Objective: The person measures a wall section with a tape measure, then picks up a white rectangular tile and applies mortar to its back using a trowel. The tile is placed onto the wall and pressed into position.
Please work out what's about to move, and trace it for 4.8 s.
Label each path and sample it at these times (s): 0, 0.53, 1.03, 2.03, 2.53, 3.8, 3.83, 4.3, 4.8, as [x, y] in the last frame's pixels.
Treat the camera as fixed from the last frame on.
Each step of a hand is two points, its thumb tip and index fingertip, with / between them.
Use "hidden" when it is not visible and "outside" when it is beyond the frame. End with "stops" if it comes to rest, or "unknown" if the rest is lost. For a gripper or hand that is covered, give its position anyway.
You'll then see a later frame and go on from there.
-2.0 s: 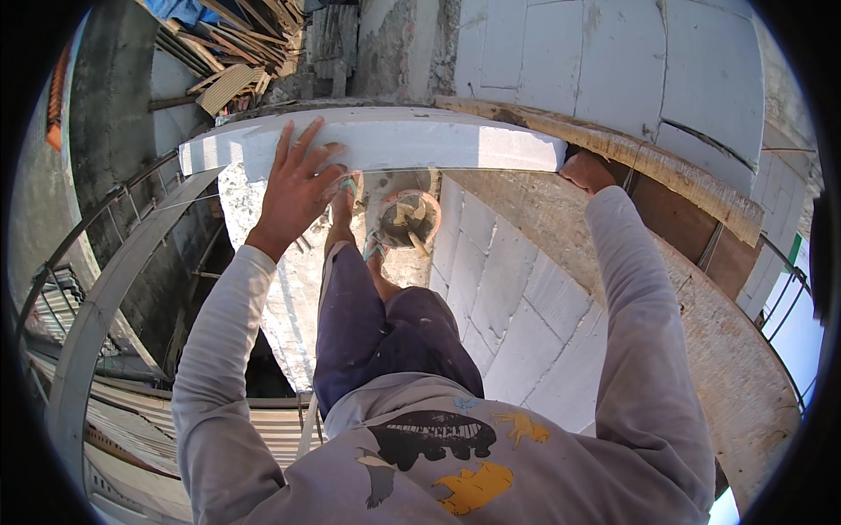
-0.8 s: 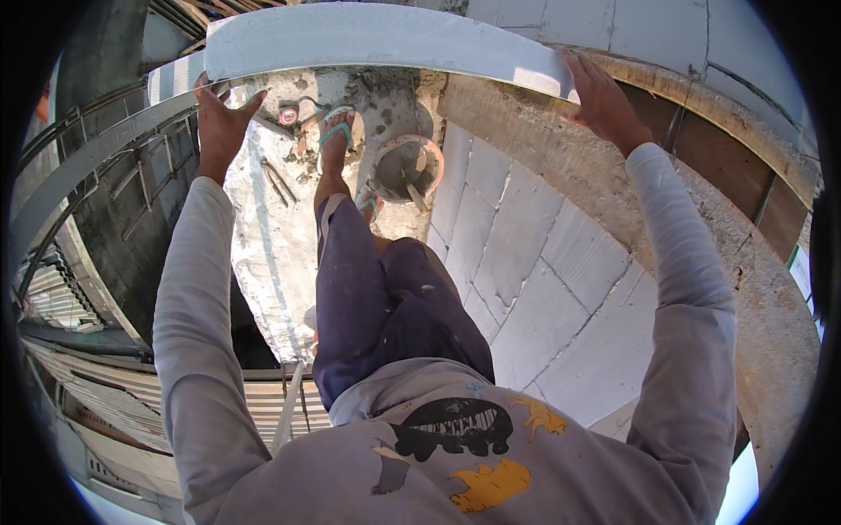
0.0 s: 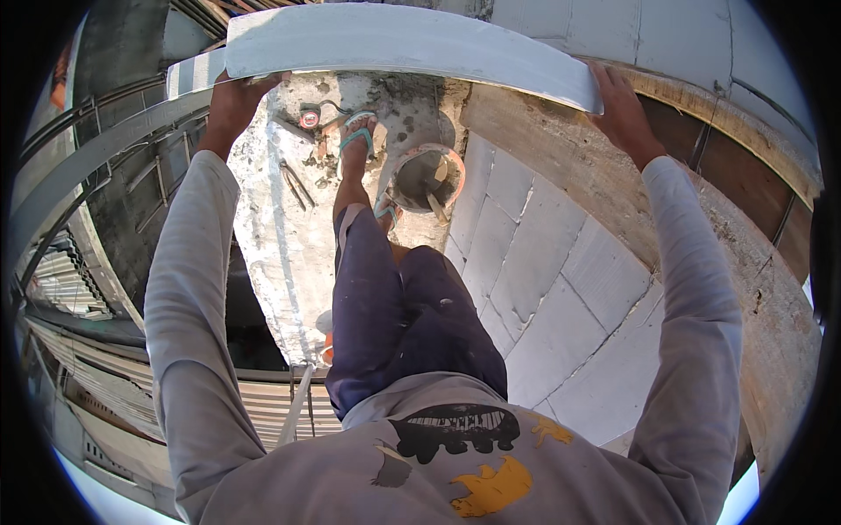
large white rectangular block: [414, 42] [413, 42] [418, 42] [427, 61] [425, 40] [419, 25] [415, 24] [434, 21] outside
left hand: [276, 76]/[266, 60] [279, 76]/[269, 60] [280, 73]/[265, 58] [265, 81]/[258, 68] [276, 72]/[267, 57] [271, 66]/[261, 42] [260, 69]/[250, 49] [279, 55]/[268, 36] [293, 54]/[249, 26]
right hand: [592, 112]/[590, 62] [595, 114]/[591, 63] [592, 105]/[589, 58] [613, 101]/[599, 67] [616, 91]/[605, 62] [630, 72]/[627, 49] [630, 69]/[626, 46] [639, 69]/[637, 54] unknown

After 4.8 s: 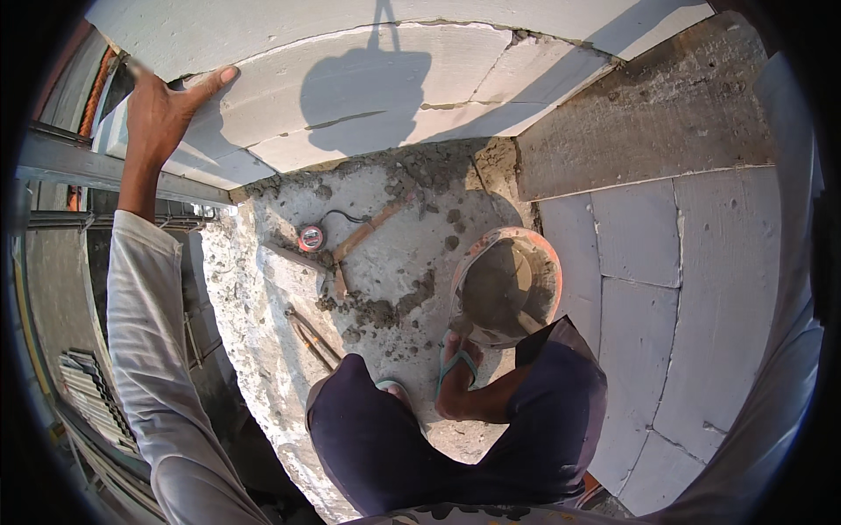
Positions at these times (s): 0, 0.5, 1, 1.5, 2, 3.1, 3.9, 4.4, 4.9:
large white rectangular block: [381, 13] outside outside outside stops
left hand: [232, 78]/[184, 63] [221, 108]/[159, 89] unknown

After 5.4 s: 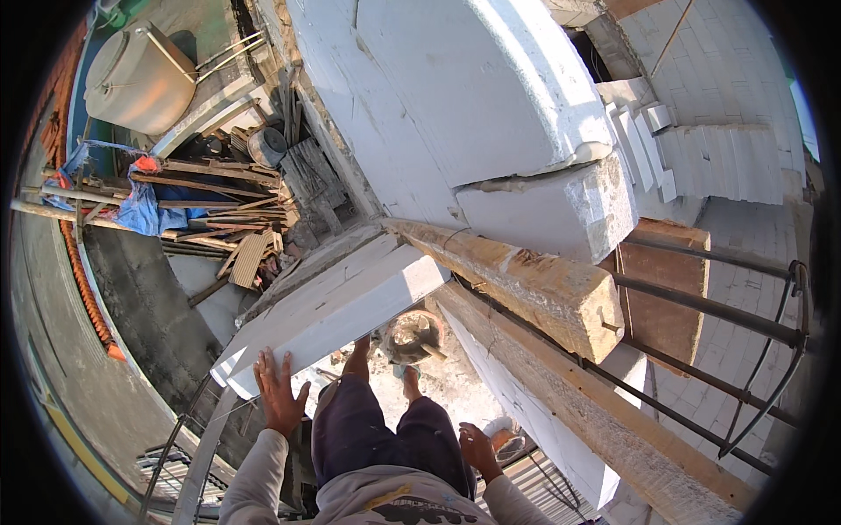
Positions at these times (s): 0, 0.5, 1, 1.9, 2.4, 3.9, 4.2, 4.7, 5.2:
red tape measure with yellow blade: [314, 339] [314, 339] [314, 339] [314, 339] [314, 339] [314, 353] [322, 379] [370, 339] [328, 350]
left hand: [306, 385]/[287, 354] [308, 388]/[287, 353] [312, 387]/[292, 354] [340, 423]/[307, 409] [376, 471]/[362, 462] [316, 395]/[313, 388] [314, 380]/[312, 374] [262, 391]/[256, 378] [244, 360]/[241, 345]
right hand: [462, 433]/[462, 424] [453, 433]/[453, 425] [458, 429]/[458, 421] [482, 415]/[479, 405] [488, 428]/[488, 423] [317, 361]/[305, 351] [325, 382]/[304, 375] [376, 339]/[357, 330] [332, 337]/[312, 331]

